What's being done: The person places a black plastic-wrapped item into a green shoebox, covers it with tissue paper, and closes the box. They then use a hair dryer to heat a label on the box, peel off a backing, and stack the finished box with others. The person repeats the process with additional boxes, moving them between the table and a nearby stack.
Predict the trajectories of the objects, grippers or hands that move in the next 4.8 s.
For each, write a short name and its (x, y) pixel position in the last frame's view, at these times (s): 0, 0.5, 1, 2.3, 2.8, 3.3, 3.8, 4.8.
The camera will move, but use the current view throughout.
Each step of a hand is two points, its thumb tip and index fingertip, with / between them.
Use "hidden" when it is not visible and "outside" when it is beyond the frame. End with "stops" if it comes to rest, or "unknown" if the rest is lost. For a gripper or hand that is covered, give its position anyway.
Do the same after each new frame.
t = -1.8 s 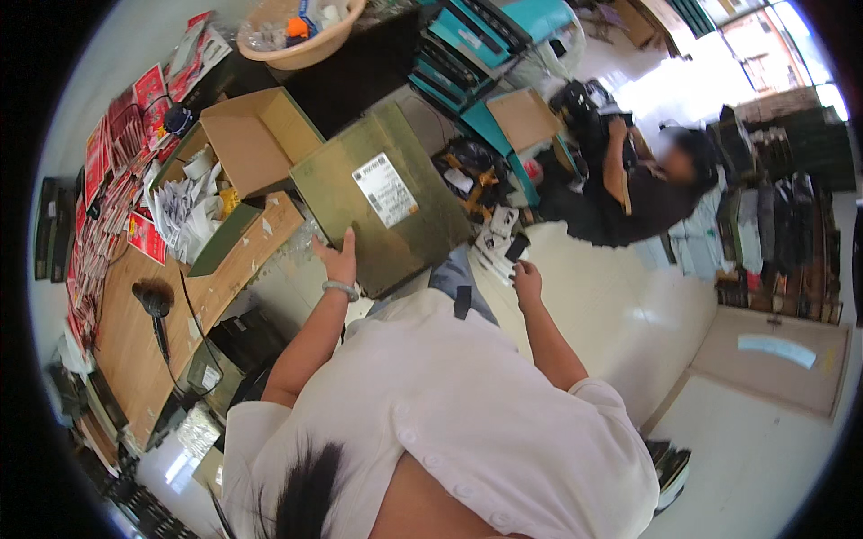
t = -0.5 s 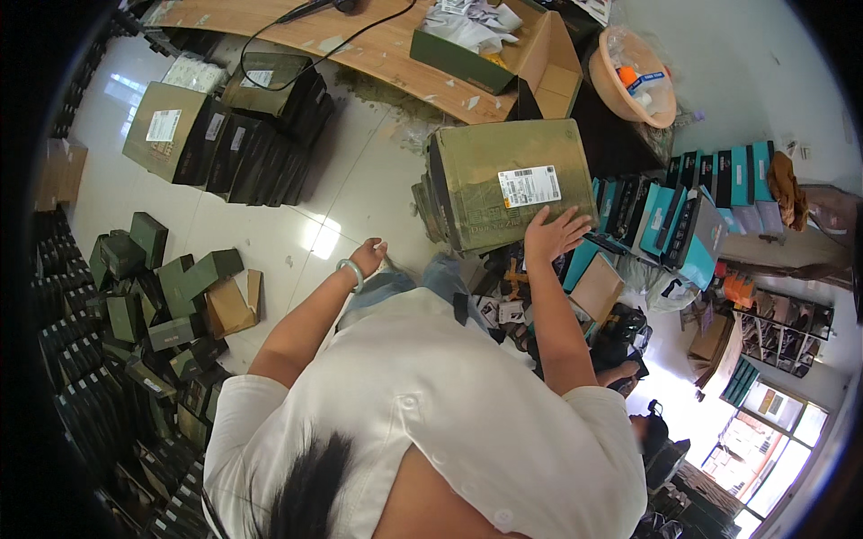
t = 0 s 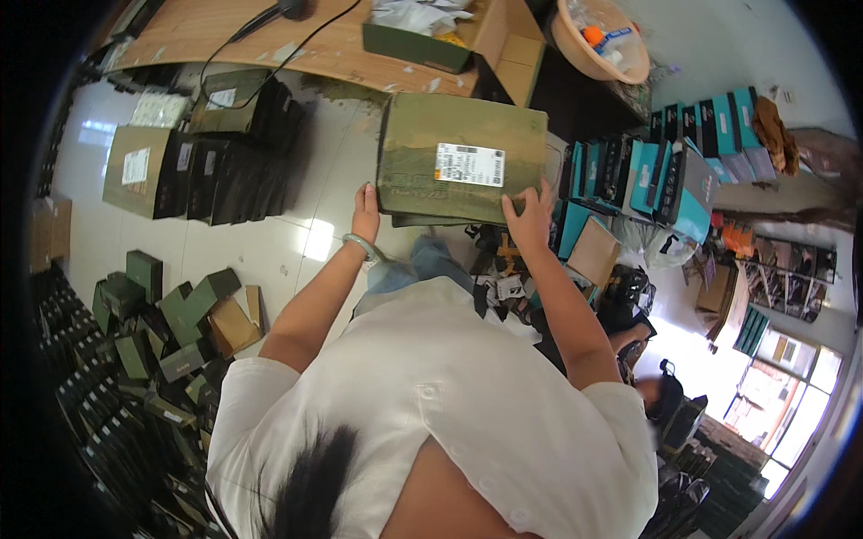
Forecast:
stack of green shoeboxes with a shipping label on top: (461, 159) (434, 167) (449, 165) (321, 150) (343, 142) (337, 118) (353, 123) (259, 93)
left hand: (369, 187)/(368, 186) (350, 188)/(345, 191) (375, 182)/(356, 187) (239, 213)/(235, 224) (274, 184)/(288, 203) (259, 154)/(286, 162) (237, 277)/(247, 278) (182, 337)/(186, 342)
right hand: (507, 200)/(523, 189) (506, 195)/(529, 167) (517, 159)/(525, 148) (372, 144)/(395, 137) (397, 122)/(397, 130) (376, 106)/(376, 124) (406, 129)/(429, 123) (102, 165)/(99, 151)

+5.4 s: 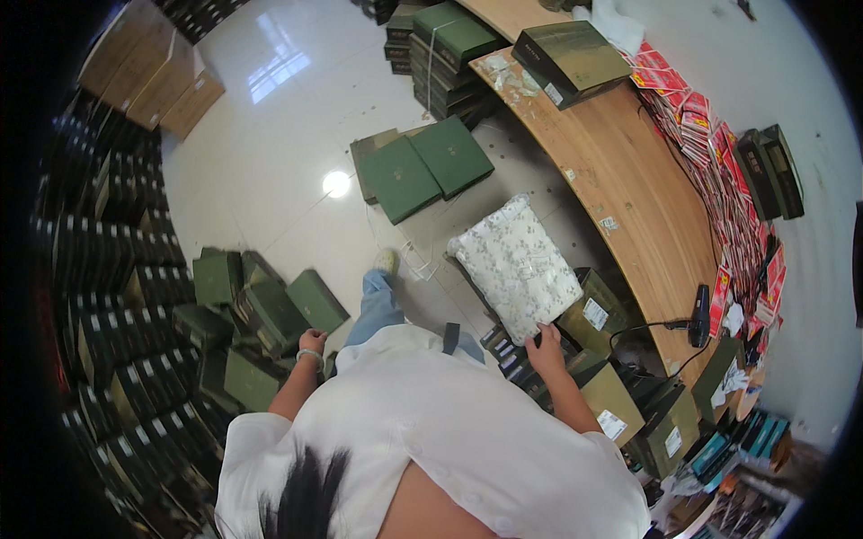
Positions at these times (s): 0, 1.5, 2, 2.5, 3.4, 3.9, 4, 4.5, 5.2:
green Dun Yu Zhe shoebox with hinged lid: (452, 155) (452, 155) (452, 155) (452, 155) (452, 155) (452, 155) (452, 155) (452, 155) (475, 161)
left hand: (325, 334)/(321, 336) (515, 127)/(518, 120) (556, 163)/(567, 158) (544, 159)/(559, 158) (567, 148)/(578, 141) (450, 213)/(442, 211) (437, 224)/(424, 223) (471, 189)/(460, 189) (466, 187)/(465, 189)
right hand: (527, 338)/(540, 324) (614, 221)/(629, 232) (616, 215)/(632, 225) (605, 217)/(624, 227) (612, 208)/(625, 206) (607, 187)/(623, 183) (591, 162)/(608, 153) (570, 125)/(580, 121) (575, 129)/(584, 129)

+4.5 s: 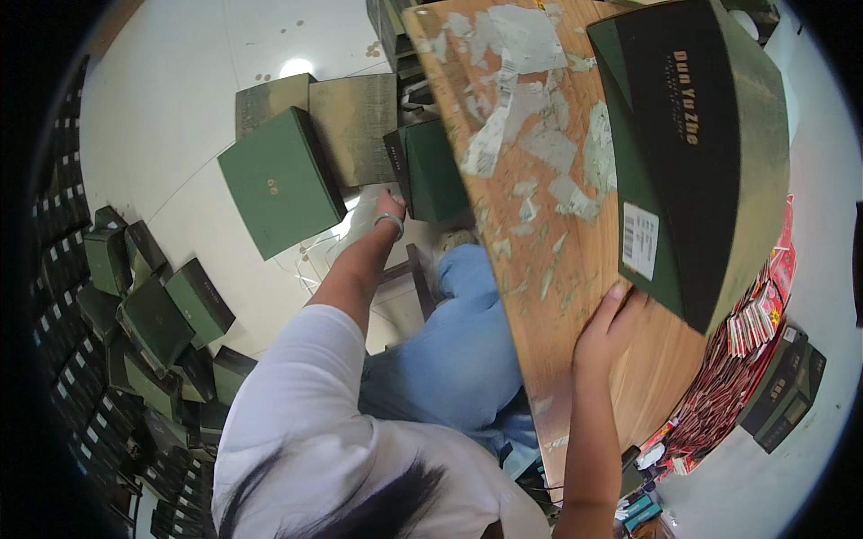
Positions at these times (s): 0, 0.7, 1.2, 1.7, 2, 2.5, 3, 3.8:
green Dun Yu Zhe shoebox with hinged lid: (429, 168) (417, 170) (395, 196) (316, 308) (279, 505) outside (650, 422) (657, 459)
left hand: (402, 199)/(388, 192) (401, 182)/(400, 183) (380, 155)/(355, 143) (270, 227)/(254, 178) (194, 509)/(158, 482) unknown
right hand: (618, 288)/(643, 272) (621, 299)/(636, 284) (609, 269)/(645, 256) (601, 353)/(633, 342) (579, 366)/(583, 334) (619, 445)/(606, 419) (588, 459)/(607, 441) (614, 486)/(614, 464)

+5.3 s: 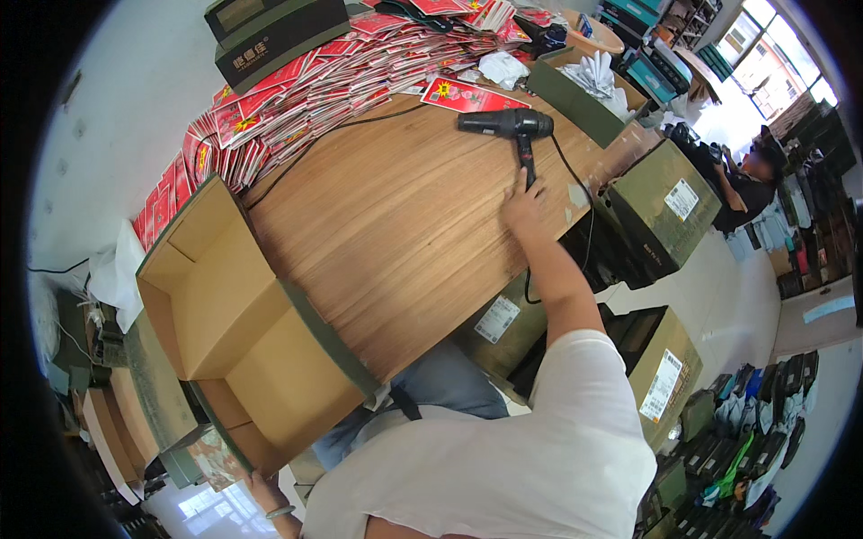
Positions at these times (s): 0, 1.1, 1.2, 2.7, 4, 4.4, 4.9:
green Dun Yu Zhe shoebox with hinged lid: (249, 337) (274, 468) (265, 472) (262, 326) (262, 327) (267, 327) (257, 339)
left hand: (257, 468)/(241, 454) outside outside (281, 428)/(278, 410) (287, 418)/(285, 398) (294, 416)/(289, 394) (301, 411)/(296, 389)
right hand: (511, 192)/(529, 170) (669, 298)/(690, 268) (656, 295)/(676, 263) (533, 278)/(534, 280) (544, 265)/(542, 272) (543, 262)/(553, 272) (530, 309)/(549, 279)

